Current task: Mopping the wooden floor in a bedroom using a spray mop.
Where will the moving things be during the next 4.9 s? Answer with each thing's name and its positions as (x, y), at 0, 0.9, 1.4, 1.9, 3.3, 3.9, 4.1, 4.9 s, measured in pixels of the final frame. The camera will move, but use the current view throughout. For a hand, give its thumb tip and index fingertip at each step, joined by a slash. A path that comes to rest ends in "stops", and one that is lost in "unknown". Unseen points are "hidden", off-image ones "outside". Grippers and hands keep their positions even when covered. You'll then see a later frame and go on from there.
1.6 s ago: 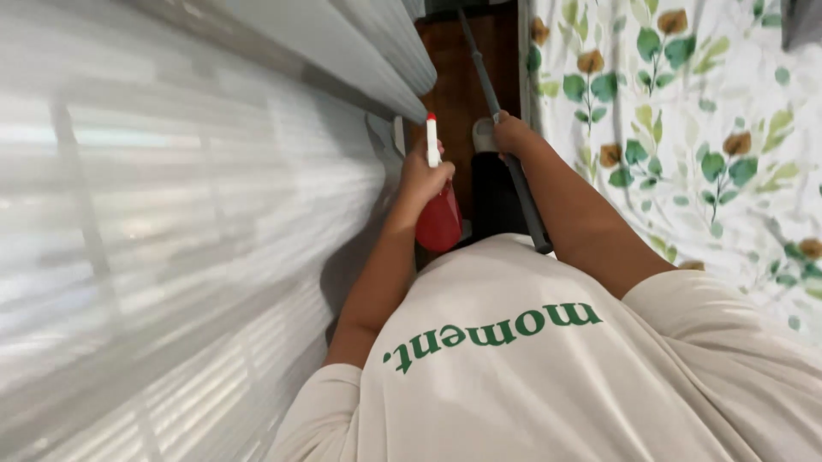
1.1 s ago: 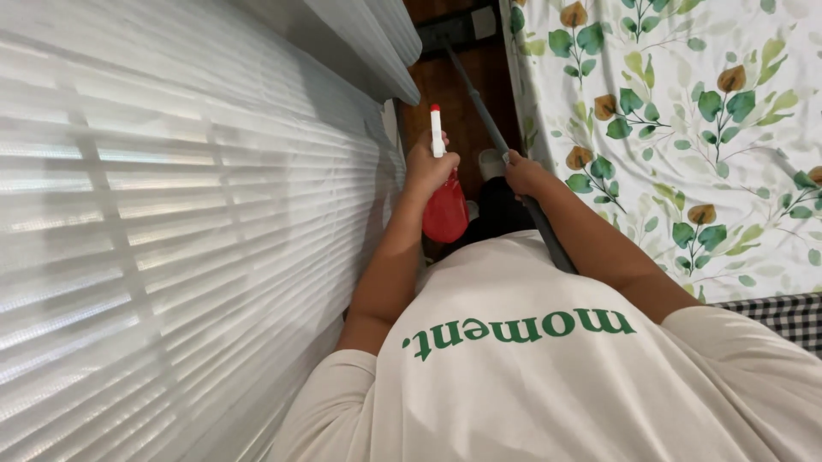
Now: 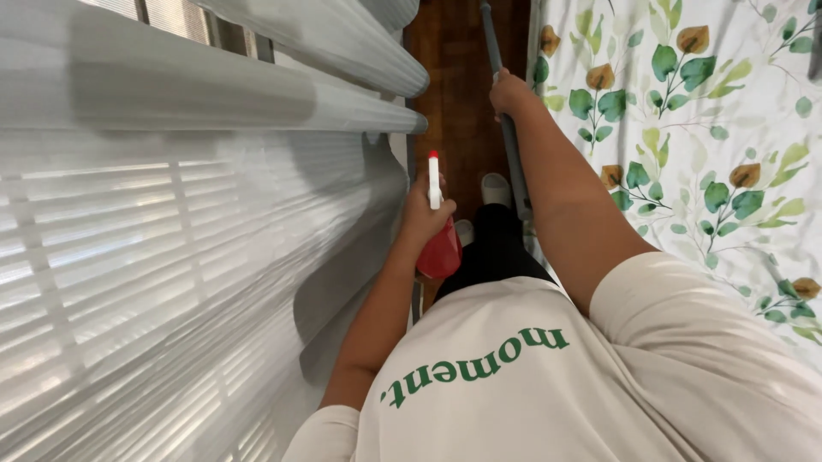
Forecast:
red spray bottle: (439, 241) (441, 265) (438, 274) (438, 263) (431, 251) (431, 269) (426, 261) (437, 219)
gray flat mop: (493, 45) (497, 169) (492, 178) (492, 152) (499, 120) (502, 137) (500, 103) (505, 1)
left hand: (447, 204)/(441, 178) (455, 231)/(452, 206) (457, 241)/(454, 221) (449, 229)/(445, 206) (447, 219)/(445, 191) (449, 241)/(450, 211) (441, 233)/(440, 205) (447, 185)/(443, 157)
right hand: (505, 120)/(503, 103) (509, 244)/(510, 227) (503, 245)/(512, 225) (504, 218)/(510, 203) (513, 203)/(516, 185) (511, 199)/(517, 188) (505, 161)/(512, 152) (510, 38)/(507, 41)

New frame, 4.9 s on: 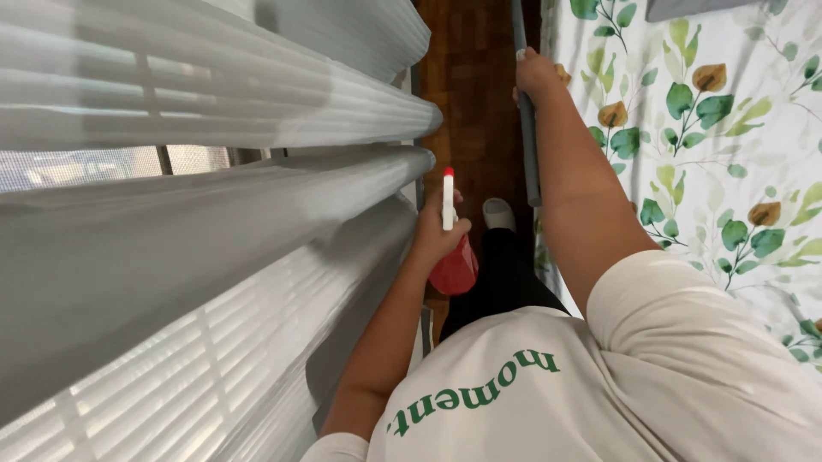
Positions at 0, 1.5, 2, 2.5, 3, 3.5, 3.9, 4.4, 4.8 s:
red spray bottle: (453, 259) (452, 297) (458, 264) (450, 267) (450, 302) (439, 354) (443, 357) (448, 365) (465, 374)
gray flat mop: (519, 26) (533, 156) (539, 42) (543, 24) (508, 129) (492, 213) (496, 254) (500, 228) (505, 275)
left hand: (463, 225)/(458, 197) (471, 275)/(473, 245) (469, 230)/(467, 205) (458, 229)/(455, 204) (467, 273)/(463, 244) (455, 330)/(456, 300) (456, 334)/(457, 305) (459, 341)/(457, 313) (478, 348)/(473, 331)
right hand: (524, 63)/(520, 65) (526, 204)/(531, 198) (535, 97)/(539, 92) (543, 76)/(551, 59) (514, 191)/(517, 178) (506, 280)/(507, 266) (515, 314)/(515, 303) (517, 294)/(518, 286) (516, 335)/(523, 319)

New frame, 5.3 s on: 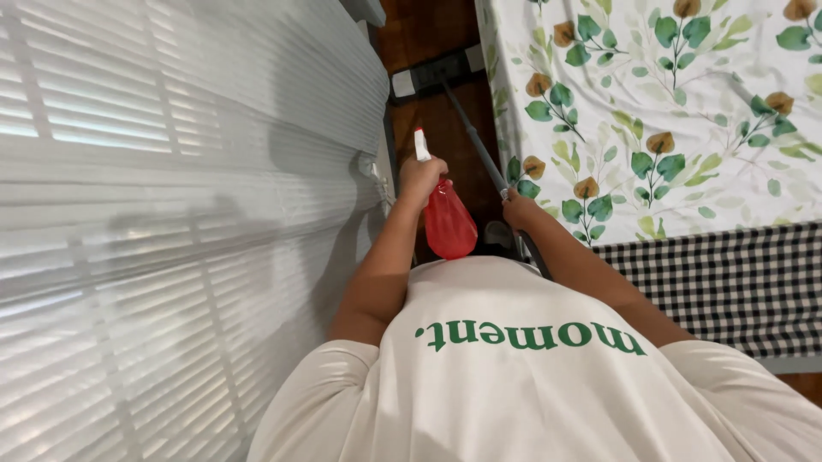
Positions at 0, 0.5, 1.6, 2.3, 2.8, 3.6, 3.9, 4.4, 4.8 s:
red spray bottle: (446, 212) (425, 194) (411, 131) (409, 142) (407, 151) (405, 141) (402, 178) (412, 226) (432, 258)
gray flat mop: (479, 145) (470, 113) outside (454, 47) (442, 10) outside (450, 60) (455, 123) (466, 153)
left hand: (450, 172)/(444, 163) (429, 156)/(423, 136) (410, 98)/(397, 80) (415, 107)/(409, 87) (410, 117)/(402, 99) (405, 107)/(395, 88) (407, 142)/(400, 119) (419, 193)/(415, 168) (438, 225)/(431, 199)
right hand: (502, 203)/(506, 196) (494, 171)/(498, 165) (453, 18)/(460, 20) (475, 104)/(483, 107) (457, 47)/(457, 60) (451, 27)/(454, 43) (458, 95)/(461, 109) (470, 165)/(466, 173) (485, 203)/(483, 189)

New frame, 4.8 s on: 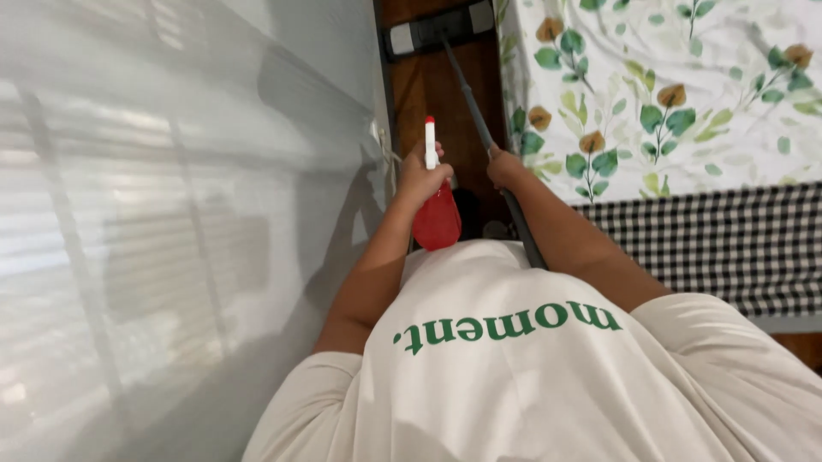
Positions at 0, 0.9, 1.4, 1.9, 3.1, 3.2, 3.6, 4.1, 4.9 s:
red spray bottle: (437, 209) (451, 258) (440, 266) (441, 258) (446, 240) (445, 239) (431, 251) (431, 230) (430, 180)
gray flat mop: (474, 109) (478, 157) (472, 118) (466, 59) (485, 159) (484, 158) (482, 153) (468, 98) outside
left hand: (444, 174)/(437, 149) (465, 222)/(461, 195) (449, 234)/(441, 210) (442, 223)/(430, 202) (458, 204)/(453, 190) (455, 204)/(450, 189) (434, 212)/(428, 186) (434, 192)/(425, 168) (427, 143)/(414, 128)
right hand: (491, 162)/(489, 149) (498, 203)/(498, 190) (490, 175)/(491, 155) (479, 102)/(484, 94) (509, 214)/(508, 203) (510, 214)/(508, 208) (506, 212)/(505, 192) (485, 149)/(490, 140) (470, 31)/(473, 20)

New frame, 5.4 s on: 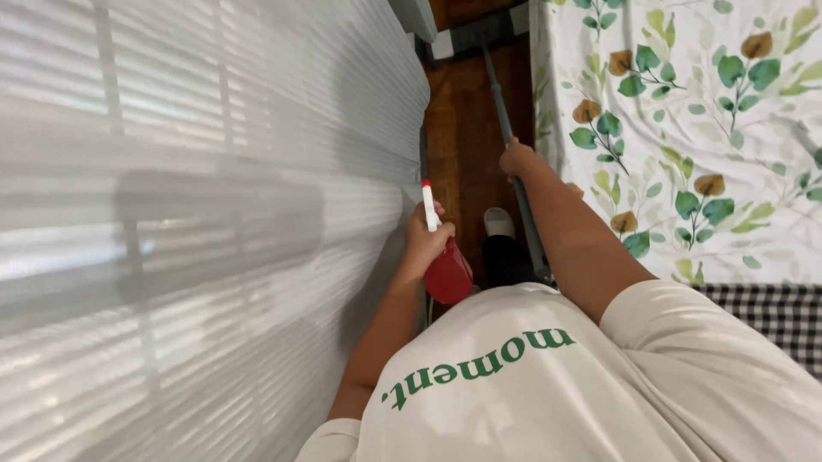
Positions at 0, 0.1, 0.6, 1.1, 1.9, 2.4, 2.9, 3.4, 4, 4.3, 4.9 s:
red spray bottle: (446, 264) (444, 271) (441, 282) (439, 295) (443, 256) (447, 286) (444, 309) (450, 347) (469, 403) stops
gray flat mop: (500, 104) (500, 123) (501, 195) (494, 161) (493, 56) (496, 120) (493, 212) (498, 238) (509, 286) (516, 292) (514, 321)
left hand: (449, 233)/(441, 212) (450, 239)/(441, 216) (445, 251)/(440, 229) (441, 261)/(436, 240) (447, 223)/(440, 205) (453, 253)/(446, 231) (446, 281)/(441, 256) (454, 318)/(449, 294) (473, 375)/(470, 354) (479, 378)/(475, 359) (491, 382)/(489, 364)
right hand: (516, 166)/(511, 150) (514, 181)/(515, 163) (514, 255)/(523, 235) (505, 206)/(509, 201) (502, 102)/(508, 92) (503, 171)/(510, 159) (514, 285)/(512, 273) (539, 313)/(532, 297) (531, 349)/(534, 329) (544, 361)/(544, 346) (537, 378)/(536, 359)

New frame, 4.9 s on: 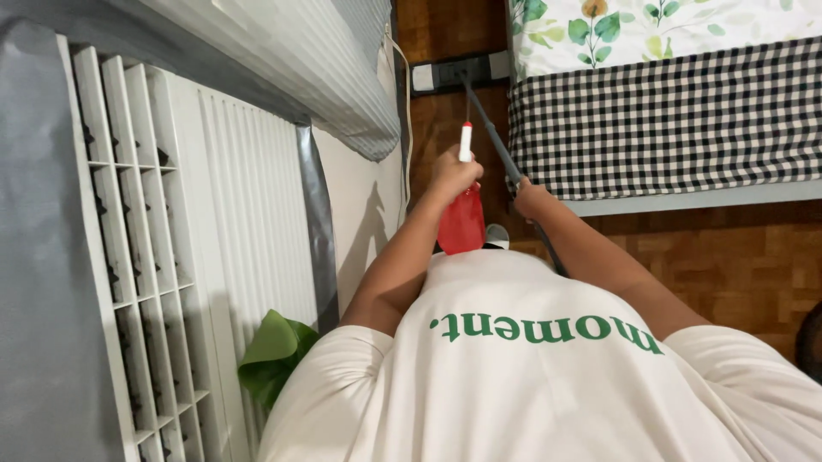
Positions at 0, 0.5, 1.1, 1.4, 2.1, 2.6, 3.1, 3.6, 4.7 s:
red spray bottle: (461, 210) (458, 207) (451, 167) (443, 151) (415, 120) (417, 122) (423, 126) (436, 154) (408, 74)
gray flat mop: (497, 141) (495, 140) (485, 117) (477, 84) outside outside (474, 16) (482, 75) outside
left hand: (477, 175)/(473, 161) (469, 167)/(457, 154) (466, 127)/(452, 110) (462, 111)/(447, 97) (424, 78)/(411, 69) (417, 85)/(407, 77) (432, 89)/(423, 75) (450, 117)/(447, 100) (408, 41)/(399, 28)
right hand: (523, 195)/(520, 185) (519, 196)/(517, 184) (504, 169)/(508, 159) (497, 153)/(496, 140) (485, 45)/(490, 37) (480, 3)/outside (492, 76)/(497, 67) (500, 132)/(505, 121) outside

